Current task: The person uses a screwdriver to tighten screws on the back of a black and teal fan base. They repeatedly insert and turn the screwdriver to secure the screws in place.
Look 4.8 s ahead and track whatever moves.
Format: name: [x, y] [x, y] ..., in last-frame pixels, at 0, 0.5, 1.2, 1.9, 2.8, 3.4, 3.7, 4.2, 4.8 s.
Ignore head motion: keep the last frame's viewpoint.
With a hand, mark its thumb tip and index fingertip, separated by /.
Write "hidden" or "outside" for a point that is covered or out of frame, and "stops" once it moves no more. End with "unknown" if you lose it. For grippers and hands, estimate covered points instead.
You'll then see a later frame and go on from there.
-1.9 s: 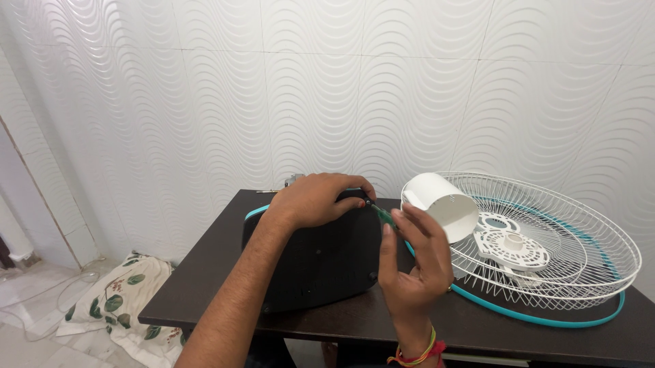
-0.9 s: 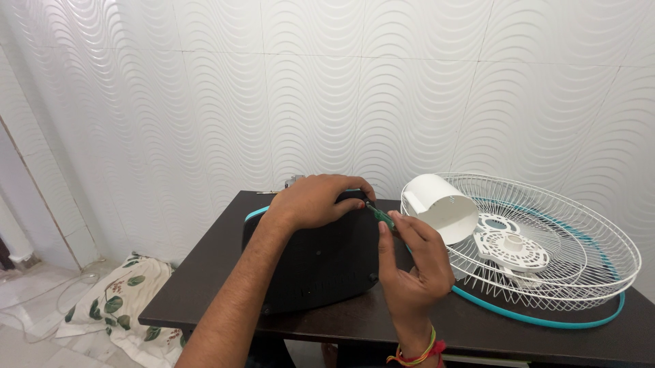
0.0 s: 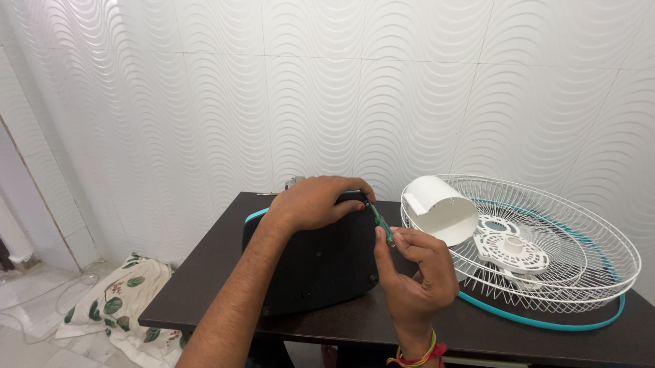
green-handled screwdriver: [382, 224] [381, 225] [382, 225] [387, 218] [393, 220] [388, 223] [394, 225] [401, 221] [404, 221]
left hand: [363, 210]/[367, 202] [363, 210]/[368, 201] [364, 211]/[368, 203] [364, 210]/[367, 200] [364, 211]/[367, 202] [364, 212]/[371, 201] [364, 213]/[371, 203] [371, 209]/[377, 204] [370, 223]/[379, 205]
right hand: [379, 235]/[392, 243] [379, 236]/[392, 243] [380, 236]/[394, 245] [389, 229]/[405, 219] [394, 231]/[408, 220] [389, 230]/[403, 231] [400, 231]/[420, 227] [411, 227]/[431, 222] [414, 227]/[434, 220]

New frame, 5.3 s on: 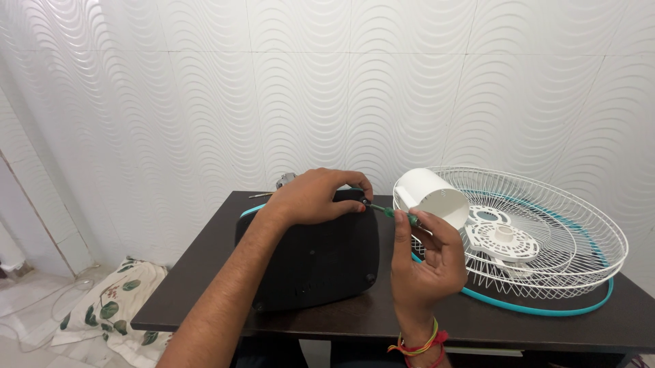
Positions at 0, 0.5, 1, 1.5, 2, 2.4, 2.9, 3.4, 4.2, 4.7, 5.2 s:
right hand: [400, 219]/[421, 211] [397, 217]/[413, 213] [399, 217]/[414, 211] [397, 216]/[412, 210] [396, 216]/[409, 203] [395, 222]/[411, 209] [381, 225]/[394, 217] [386, 227]/[397, 219] [381, 229]/[397, 216] [379, 231]/[395, 220] [387, 225]/[402, 214]

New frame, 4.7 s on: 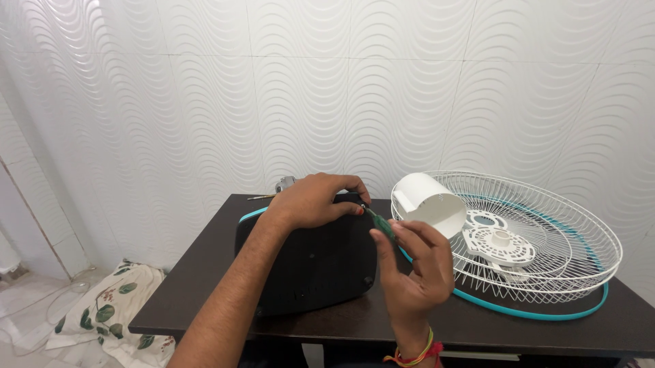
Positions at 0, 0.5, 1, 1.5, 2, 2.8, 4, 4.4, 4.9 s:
right hand: [379, 235]/[395, 224] [387, 229]/[402, 218] [384, 228]/[397, 215] [381, 230]/[396, 217] [383, 231]/[399, 217] [390, 230]/[406, 219] [382, 233]/[400, 232] [377, 234]/[387, 220] [389, 231]/[408, 214]

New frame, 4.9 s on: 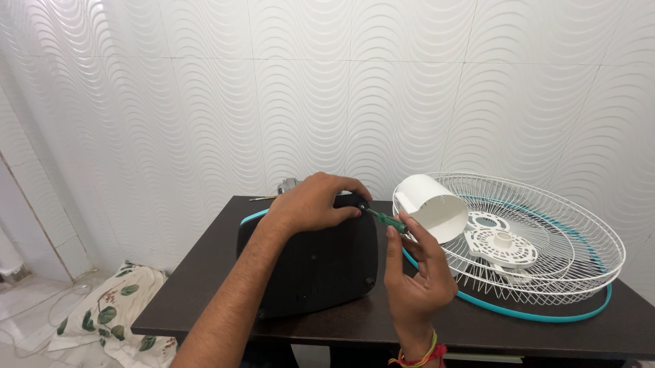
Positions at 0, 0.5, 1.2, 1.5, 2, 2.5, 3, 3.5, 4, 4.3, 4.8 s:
green-handled screwdriver: [387, 220] [388, 219] [389, 220] [394, 218] [395, 218] [394, 218] [394, 216] [395, 218] [402, 217] [410, 216] [459, 225]
black rubber foot with screw: [362, 208] [365, 207] [366, 207] [366, 207] [366, 207] [365, 207] [366, 208] [367, 208] [372, 210] [378, 211] [422, 243]
left hand: [356, 218]/[363, 203] [362, 214]/[367, 205] [362, 214]/[368, 207] [363, 214]/[369, 207] [363, 215]/[369, 207] [363, 212]/[371, 205] [362, 212]/[369, 207] [362, 211]/[370, 208] [370, 215]/[376, 209] [377, 217]/[384, 207] [416, 253]/[421, 238]
right hand: [391, 233]/[409, 215] [391, 232]/[410, 217] [388, 231]/[402, 214] [402, 230]/[415, 211] [400, 231]/[415, 213] [400, 230]/[411, 212] [399, 228]/[412, 208] [400, 230]/[413, 211] [410, 226]/[424, 212] [425, 224]/[440, 210] [481, 218]/[493, 203]

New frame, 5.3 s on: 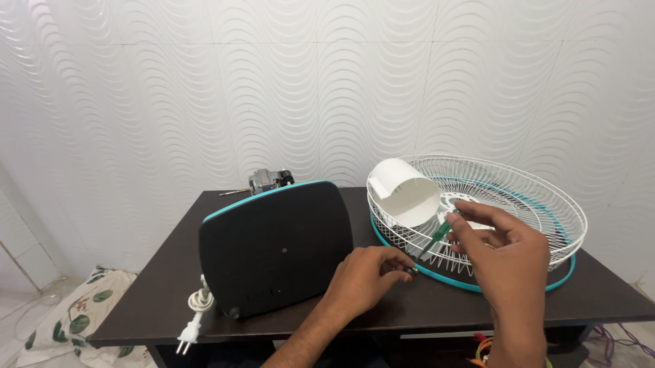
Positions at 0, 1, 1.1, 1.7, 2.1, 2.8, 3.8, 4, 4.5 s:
green-handled screwdriver: [439, 234] [445, 222] [446, 223] [423, 237] [400, 244] [383, 297] [375, 295] stops
left hand: [409, 278]/[411, 267] [406, 282]/[416, 262] [406, 280]/[413, 260] [391, 286]/[394, 273] [271, 292]/[264, 274] [342, 280]/[345, 265] stops
right hand: [452, 219]/[459, 205] [464, 210]/[474, 195] [465, 210]/[475, 195] [439, 216]/[442, 202] [426, 214]/[424, 216] [396, 311]/[399, 295] [384, 312]/[389, 297] [382, 312]/[386, 298] [379, 311]/[388, 302]

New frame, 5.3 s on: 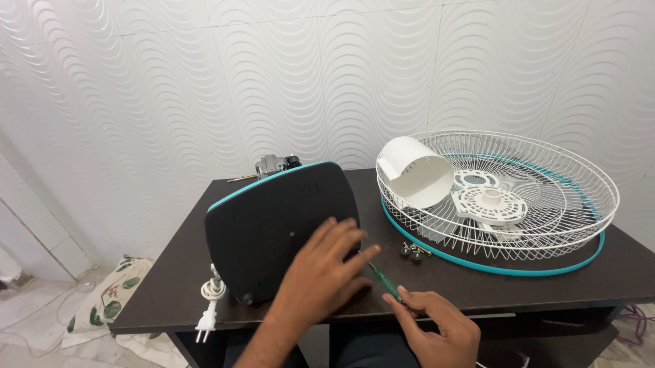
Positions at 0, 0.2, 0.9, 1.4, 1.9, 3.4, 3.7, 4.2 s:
green-handled screwdriver: [385, 281] [386, 280] [383, 273] [391, 262] [399, 213] [375, 179] stops
black and teal fan base: [285, 232] [285, 232] [270, 225] [279, 225] [290, 227] stops
left hand: [366, 282]/[376, 247] [349, 278]/[373, 220] [294, 162]/[269, 166] [240, 166]/[246, 179] [282, 148]/[251, 114] [340, 187]/[359, 172] stops
right hand: [393, 300]/[402, 294] [394, 299]/[402, 294] [398, 290]/[408, 284] [410, 272]/[417, 260] [424, 220]/[428, 203] [386, 193]/[392, 179] stops

